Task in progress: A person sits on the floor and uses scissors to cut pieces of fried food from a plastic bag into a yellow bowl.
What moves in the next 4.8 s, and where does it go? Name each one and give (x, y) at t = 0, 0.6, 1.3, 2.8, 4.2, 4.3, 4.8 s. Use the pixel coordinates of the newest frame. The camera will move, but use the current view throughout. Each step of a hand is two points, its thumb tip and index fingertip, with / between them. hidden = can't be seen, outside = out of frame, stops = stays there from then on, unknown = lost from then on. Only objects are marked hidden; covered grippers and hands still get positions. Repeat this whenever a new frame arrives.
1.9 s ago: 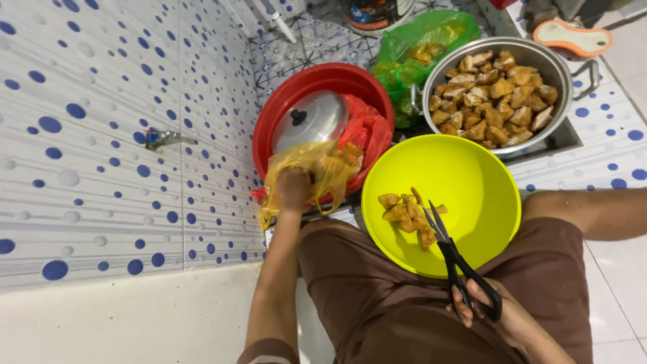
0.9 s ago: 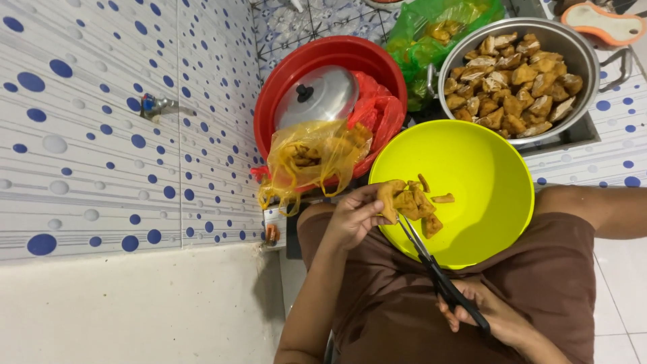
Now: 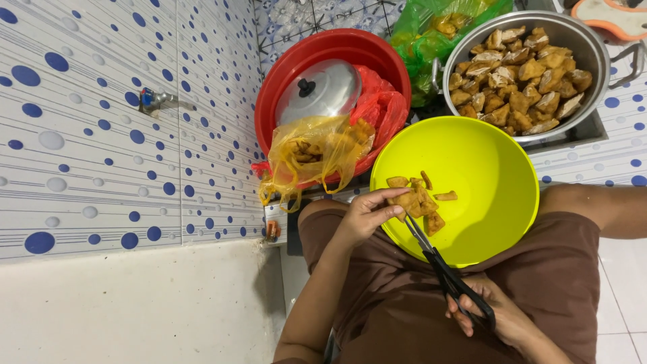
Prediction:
black-handled scissors: (442, 267) (441, 264) (442, 264) (453, 247) (491, 231) stops
left hand: (401, 209)/(408, 191) (398, 205)/(396, 187) (404, 218)/(405, 198) (324, 171)/(334, 169) (296, 162)/(293, 163) (304, 157)/(293, 163) (300, 154)/(304, 153)
right hand: (461, 298)/(450, 311) (445, 295)/(450, 308) (444, 293)/(452, 310) (461, 270)/(456, 290) (498, 249)/(483, 272) stops

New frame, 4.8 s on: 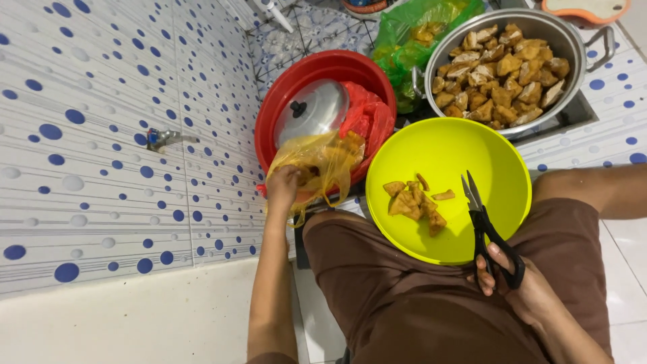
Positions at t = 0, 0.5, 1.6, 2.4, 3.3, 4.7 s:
black-handled scissors: (482, 224) (451, 249) (434, 271) (436, 274) (445, 261) (464, 243)
fried tofu piece: hidden (365, 199) (389, 204) (393, 213) (408, 215) (411, 214)
left hand: (297, 172)/(301, 171) (360, 196)/(367, 201) (380, 205)/(375, 196) (391, 217)/(389, 202) (408, 220)/(404, 210) (374, 204)/(373, 186)
right hand: (489, 244)/(479, 267) (472, 287)/(455, 294) (457, 306)/(446, 312) (458, 309)/(453, 315) (452, 296)/(453, 303) (479, 278)/(474, 278)

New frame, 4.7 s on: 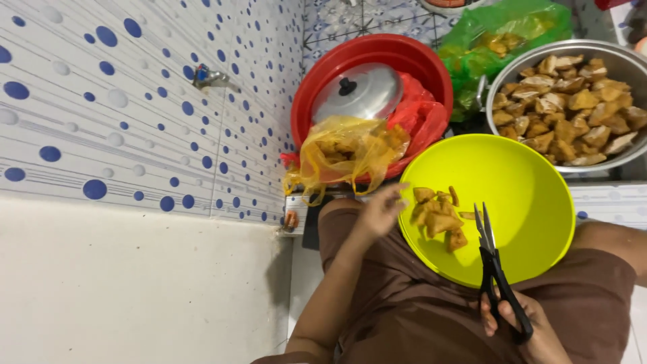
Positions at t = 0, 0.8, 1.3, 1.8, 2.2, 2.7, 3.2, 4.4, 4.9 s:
black-handled scissors: (491, 265) (490, 264) (473, 269) (456, 281) (456, 282) (459, 279) (467, 280) (456, 282) (455, 277)
fried tofu piece: hidden hidden hidden (416, 200) (422, 203) (429, 207) (435, 217) (421, 220) (419, 233)
left hand: (406, 202)/(408, 184) (321, 144)/(324, 138) (351, 164)/(352, 158) (409, 205)/(414, 187) (415, 210)/(421, 190) (423, 215)/(429, 197) (428, 222)/(436, 204) (415, 222)/(420, 208) (415, 233)/(422, 221)
right hand: (499, 303)/(491, 301) (492, 293)/(484, 304) (485, 310)/(466, 310) (474, 321)/(457, 324) (475, 322)/(460, 326) (468, 313)/(463, 325) (488, 318)/(465, 327) (469, 317)/(461, 328) (459, 309)/(467, 327)

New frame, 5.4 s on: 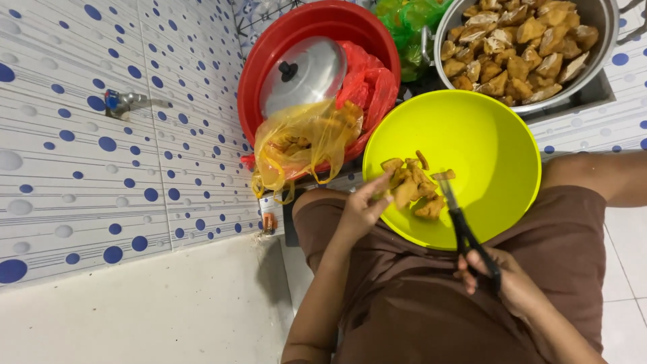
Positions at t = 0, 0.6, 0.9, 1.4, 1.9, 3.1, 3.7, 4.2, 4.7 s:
black-handled scissors: (461, 226) (467, 219) (470, 220) (468, 222) (455, 224) (436, 263) (437, 266) (436, 256) (440, 259)
fried tofu piece: hidden hidden hidden hidden hidden (383, 194) (382, 195) (389, 195) (398, 203)
left hand: (393, 198)/(393, 170) (289, 149)/(296, 143) (287, 139)/(291, 137) (302, 149)/(305, 147) (320, 171)/(311, 156) (381, 205)/(382, 176) (375, 204)/(378, 184) (384, 206)/(388, 185) (394, 214)/(400, 197)
right hand: (470, 256)/(461, 268) (478, 247)/(466, 265) (480, 247)/(468, 265) (478, 246)/(466, 267) (466, 250)/(457, 270) (442, 299)/(448, 298) (453, 304)/(449, 305) (445, 288)/(451, 298) (453, 292)/(449, 300)

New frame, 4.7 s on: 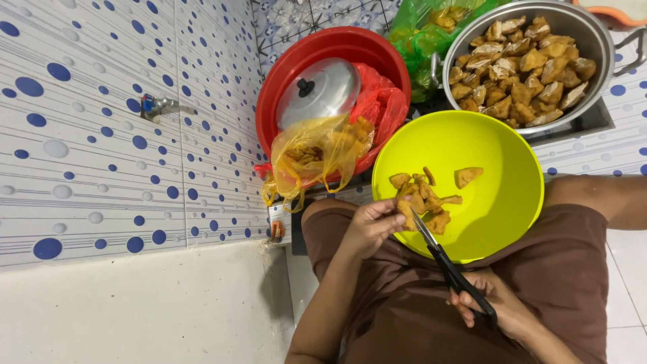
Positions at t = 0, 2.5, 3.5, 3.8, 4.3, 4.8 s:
black-handled scissors: (446, 264) (427, 225) (474, 240) (464, 251) (492, 257) (597, 212)
fried tofu piece: (405, 213) (431, 166) stops
left hand: (402, 220)/(409, 204) (430, 212)/(441, 219) (321, 171)/(322, 171) (298, 163)/(298, 164) (301, 152)/(294, 145) (349, 201)/(349, 192)
right hand: (458, 295)/(454, 305) (646, 181)/(612, 150) (488, 272)/(483, 272) (478, 281)/(464, 280) (483, 272)/(485, 263) (612, 244)/(622, 232)

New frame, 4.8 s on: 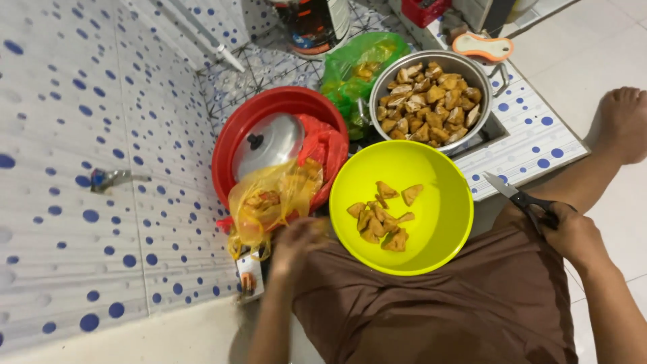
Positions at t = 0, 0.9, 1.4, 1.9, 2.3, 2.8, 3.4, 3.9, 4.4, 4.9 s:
black-handled scissors: (524, 200) (522, 174) (526, 178) (530, 160) (500, 152) (421, 272) (417, 274) (414, 268) (408, 265) (418, 246)
fried tofu piece: (317, 233) (376, 250) (371, 248) (368, 251) (364, 241) (355, 229) (354, 229) (359, 234) (366, 241) (360, 236)
left hand: (315, 230)/(314, 222) (377, 252)/(376, 245) (370, 251)/(369, 244) (369, 253)/(366, 247) (360, 240)/(358, 239) (348, 235)/(342, 226) (353, 239)/(345, 225) (357, 243)/(352, 231) (366, 251)/(361, 237) (336, 232)/(330, 216)
right hand: (542, 224)/(546, 212) (532, 198)/(541, 190) (526, 201)/(537, 195) (532, 184)/(540, 176) (492, 181)/(504, 175) (457, 316)/(439, 313) (449, 309)/(437, 306) (433, 307)/(438, 311) (430, 295)/(429, 307) (437, 273)/(425, 286)

